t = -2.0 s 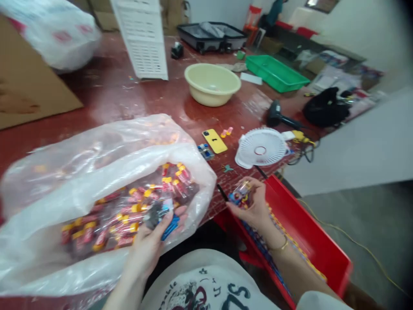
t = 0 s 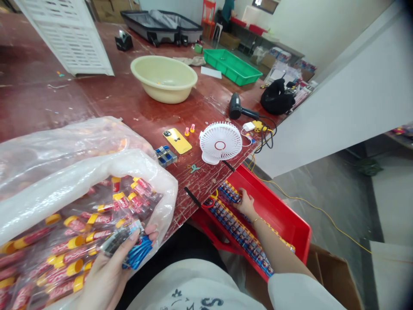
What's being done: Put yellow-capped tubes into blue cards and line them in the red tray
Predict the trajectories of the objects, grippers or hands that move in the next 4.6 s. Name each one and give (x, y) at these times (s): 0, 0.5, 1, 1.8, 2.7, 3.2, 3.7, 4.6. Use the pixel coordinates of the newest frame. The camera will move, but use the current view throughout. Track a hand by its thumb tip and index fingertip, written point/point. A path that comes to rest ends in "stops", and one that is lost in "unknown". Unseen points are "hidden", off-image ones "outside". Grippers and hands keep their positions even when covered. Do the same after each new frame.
stack of blue cards: (127, 244) (120, 255) (61, 290) (70, 285) (87, 268) outside (145, 293) (70, 275)
yellow-capped tube pack: hidden hidden hidden (64, 246) (109, 248) (218, 195) (246, 209) hidden
left hand: (141, 233)/(142, 225) (132, 237)/(137, 233) (68, 265)/(88, 254) (101, 265)/(97, 267) (104, 245)/(118, 237) (148, 285)/(158, 284) (160, 271)/(167, 281) (79, 257)/(92, 253)
right hand: (232, 203)/(237, 189) (183, 212)/(182, 204) (108, 216)/(100, 208) (67, 248)/(65, 234) (106, 276)/(105, 237) (209, 205)/(220, 185) (241, 215)/(249, 207) (122, 219)/(112, 210)

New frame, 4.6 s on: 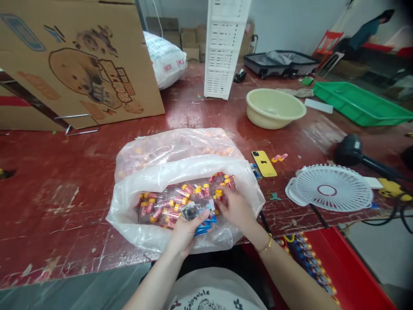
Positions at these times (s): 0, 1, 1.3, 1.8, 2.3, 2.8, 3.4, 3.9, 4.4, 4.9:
stack of blue cards: (200, 216) (203, 215) (205, 215) (209, 214) (215, 216) (213, 215) (235, 278) (243, 248) (217, 224) (201, 220)
yellow-capped tube pack: (218, 196) (225, 190) (225, 191) (220, 208) (233, 212) (232, 213) (332, 254) (335, 292) hidden hidden
left hand: (209, 209)/(208, 212) (220, 214)/(217, 220) (221, 217)/(215, 220) (219, 201)/(223, 205) (230, 211)/(231, 208) (231, 211)/(232, 208) (248, 276)/(251, 276) (261, 259)/(249, 250) (232, 222)/(225, 222) (215, 218)/(212, 216)
right hand: (219, 200)/(216, 190) (228, 194)/(230, 188) (226, 197)/(228, 190) (215, 236)/(220, 199) (223, 226)/(234, 203) (222, 227)/(235, 204) (313, 253)/(339, 251) (325, 295)/(342, 294) (272, 228)/(270, 226) (219, 204)/(213, 202)

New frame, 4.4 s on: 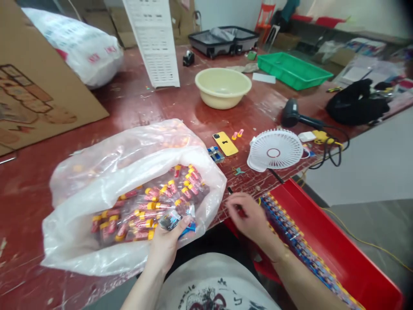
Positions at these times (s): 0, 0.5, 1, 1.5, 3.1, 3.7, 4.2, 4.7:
stack of blue cards: (177, 223) (162, 224) (167, 222) (169, 221) (175, 216) (199, 270) (204, 248) (168, 224)
yellow-capped tube pack: hidden hidden (178, 190) (178, 202) (191, 210) (301, 209) (302, 238) hidden
left hand: (191, 215)/(188, 217) (174, 217)/(175, 215) (185, 220)/(179, 224) (188, 224)/(181, 226) (188, 209)/(192, 206) (209, 260)/(213, 257) (218, 248)/(217, 250) (180, 223)/(178, 218)
right hand: (234, 205)/(232, 204) (187, 198)/(182, 199) (183, 190)/(186, 188) (178, 199)/(182, 196) (187, 227)/(190, 200) (286, 215)/(302, 206) (296, 245)/(309, 237) (199, 203)/(192, 203)

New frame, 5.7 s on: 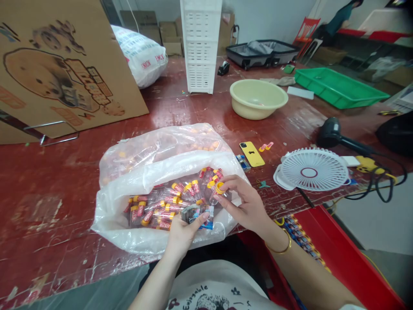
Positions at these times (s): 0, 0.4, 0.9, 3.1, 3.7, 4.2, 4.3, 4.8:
stack of blue cards: (195, 215) (196, 215) (198, 210) (222, 253) (186, 220) (194, 209) (196, 210) (200, 212)
yellow-capped tube pack: (216, 194) (216, 196) (212, 213) (335, 282) hidden hidden hidden hidden
left hand: (208, 215)/(204, 219) (212, 218)/(204, 219) (212, 204)/(214, 204) (237, 249)/(231, 246) (197, 220)/(194, 212) (204, 207)/(206, 205) (208, 205)/(208, 204) (210, 207)/(211, 207)
right hand: (220, 197)/(222, 193) (218, 200)/(219, 197) (209, 247)/(212, 203) (328, 288)/(351, 285) (200, 208)/(197, 199) (225, 197)/(226, 187) (231, 193)/(232, 184) (227, 194)/(235, 189)

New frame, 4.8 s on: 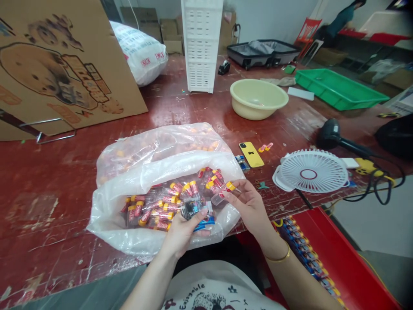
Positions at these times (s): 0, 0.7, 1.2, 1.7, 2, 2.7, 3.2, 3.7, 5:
stack of blue cards: (198, 214) (197, 214) (200, 214) (205, 211) (206, 210) (229, 218) (231, 215) (204, 219) (197, 218)
yellow-capped tube pack: (224, 192) (220, 194) (214, 207) (222, 210) (224, 210) (368, 279) (335, 290) hidden hidden
left hand: (208, 209)/(209, 208) (217, 218)/(211, 217) (215, 210)/(217, 210) (220, 212)/(219, 209) (222, 212)/(221, 207) (246, 222)/(236, 216) (247, 220)/(239, 212) (215, 217)/(213, 216) (211, 215)/(210, 214)
right hand: (225, 195)/(233, 190) (224, 199)/(225, 191) (215, 214)/(215, 199) (213, 227)/(222, 200) (214, 228)/(224, 200) (351, 276)/(373, 277) (324, 297)/(345, 293) (223, 199)/(218, 193) (211, 195)/(217, 192)

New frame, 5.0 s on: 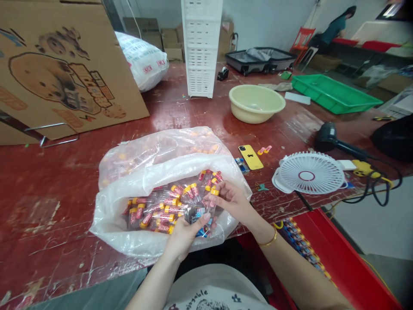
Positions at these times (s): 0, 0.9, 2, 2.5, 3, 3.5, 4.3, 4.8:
stack of blue cards: (198, 219) (204, 216) hidden (206, 221) (187, 220) (187, 218) (197, 219) (202, 215)
yellow-capped tube pack: (212, 200) (216, 213) (344, 304) hidden hidden hidden hidden hidden
yellow-capped tube pack: hidden hidden hidden hidden hidden (220, 185) (212, 204) (214, 215)
left hand: (212, 215)/(211, 215) (218, 211)/(219, 209) unknown
right hand: (212, 196)/(218, 193) (208, 230)/(217, 203) outside/(354, 303) (248, 208)/(244, 207) (217, 195)/(213, 190) (219, 189)/(221, 183) (214, 197)/(216, 195) (207, 238)/(214, 202)

